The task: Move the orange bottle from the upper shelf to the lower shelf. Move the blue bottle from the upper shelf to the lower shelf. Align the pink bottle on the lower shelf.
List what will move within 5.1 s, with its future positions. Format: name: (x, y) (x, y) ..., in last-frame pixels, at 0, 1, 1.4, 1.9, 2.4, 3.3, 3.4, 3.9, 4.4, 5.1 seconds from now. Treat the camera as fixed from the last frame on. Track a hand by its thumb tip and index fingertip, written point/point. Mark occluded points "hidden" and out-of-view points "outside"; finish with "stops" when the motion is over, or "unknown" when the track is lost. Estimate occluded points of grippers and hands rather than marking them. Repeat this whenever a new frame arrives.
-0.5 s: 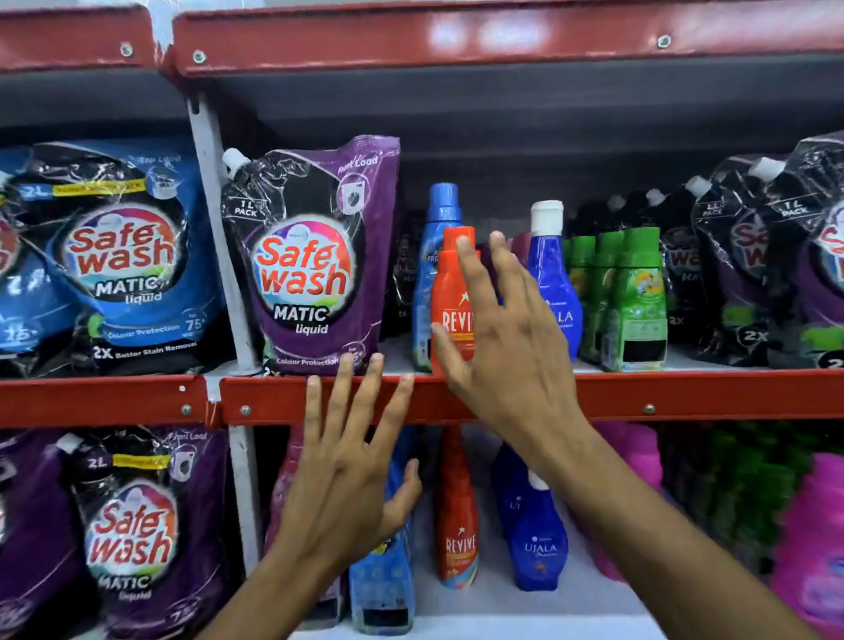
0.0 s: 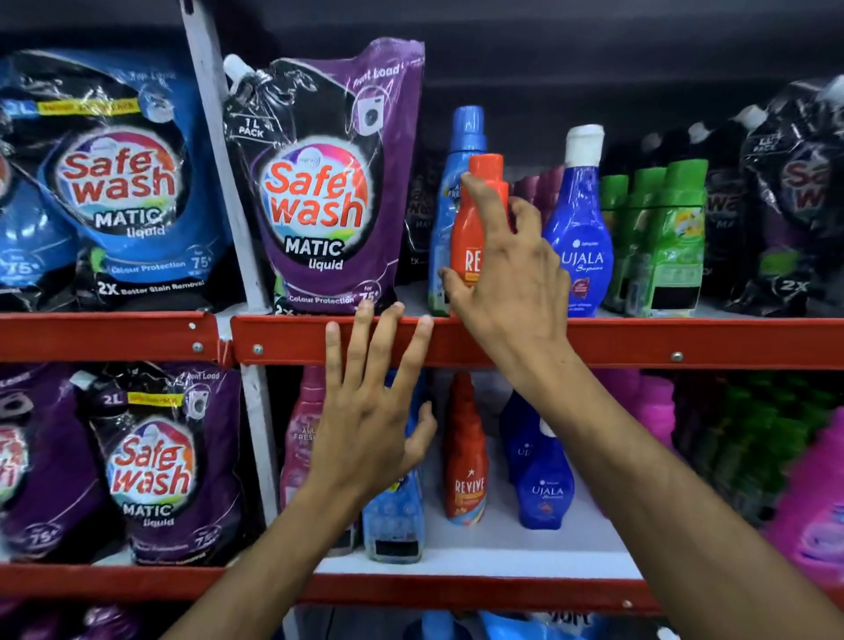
orange Revive bottle: (480, 235) (481, 488) (471, 505) (476, 514) stops
blue Ujala bottle with white cap: (578, 231) (578, 231) (578, 231) (578, 231) (567, 230) (607, 463) (583, 483) (564, 505) stops
pink Vanish bottle: (816, 505) (816, 505) (816, 505) (816, 505) (816, 505) (816, 505) (816, 505) (816, 505) (816, 505) (793, 485)
left hand: (423, 401)/(417, 313) (388, 390)/(415, 310) (407, 398)/(417, 311) (440, 390)/(431, 306) (479, 396)/(489, 305) (478, 385)/(484, 308) (478, 383)/(484, 306) (483, 387)/(488, 307) (644, 621)/(630, 521) outside/(610, 584)
right hand: (447, 269)/(472, 173) (453, 511)/(476, 454) (446, 531)/(464, 474) (518, 430)/(534, 365) (518, 281)/(596, 179) (561, 498)/(640, 437) (546, 521)/(604, 454) (531, 545)/(579, 480) (706, 531)/(782, 512) (753, 527)/(835, 517)

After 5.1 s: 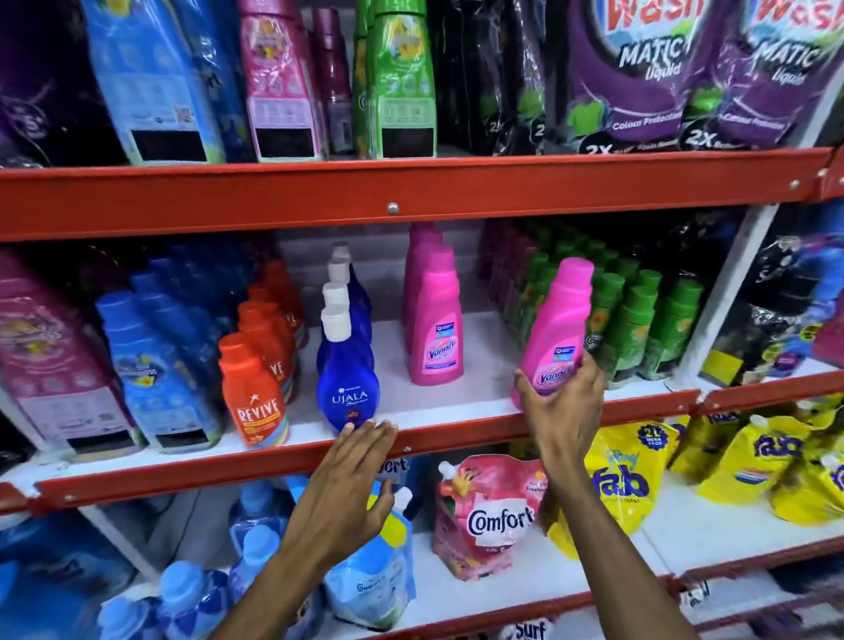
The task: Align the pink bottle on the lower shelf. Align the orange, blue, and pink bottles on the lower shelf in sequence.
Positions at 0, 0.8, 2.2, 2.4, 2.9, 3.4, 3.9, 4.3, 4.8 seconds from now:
pink Vanish bottle: (557, 334) (448, 344) stops
left hand: (389, 486)/(388, 436) (367, 492)/(375, 436) (252, 429)/(248, 399) (247, 426)/(243, 397) (298, 427)/(289, 403) (333, 416)/(325, 392) (325, 415)/(313, 396) (438, 407)/(424, 382) (432, 398)/(417, 377)
right hand: (517, 373)/(580, 355) (411, 390)/(482, 361) (277, 427)/(277, 397) (273, 426)/(272, 395) (363, 419)/(369, 408) (362, 416)/(370, 380) (398, 415)/(396, 391) (470, 405)/(476, 369) (463, 407)/(473, 372)

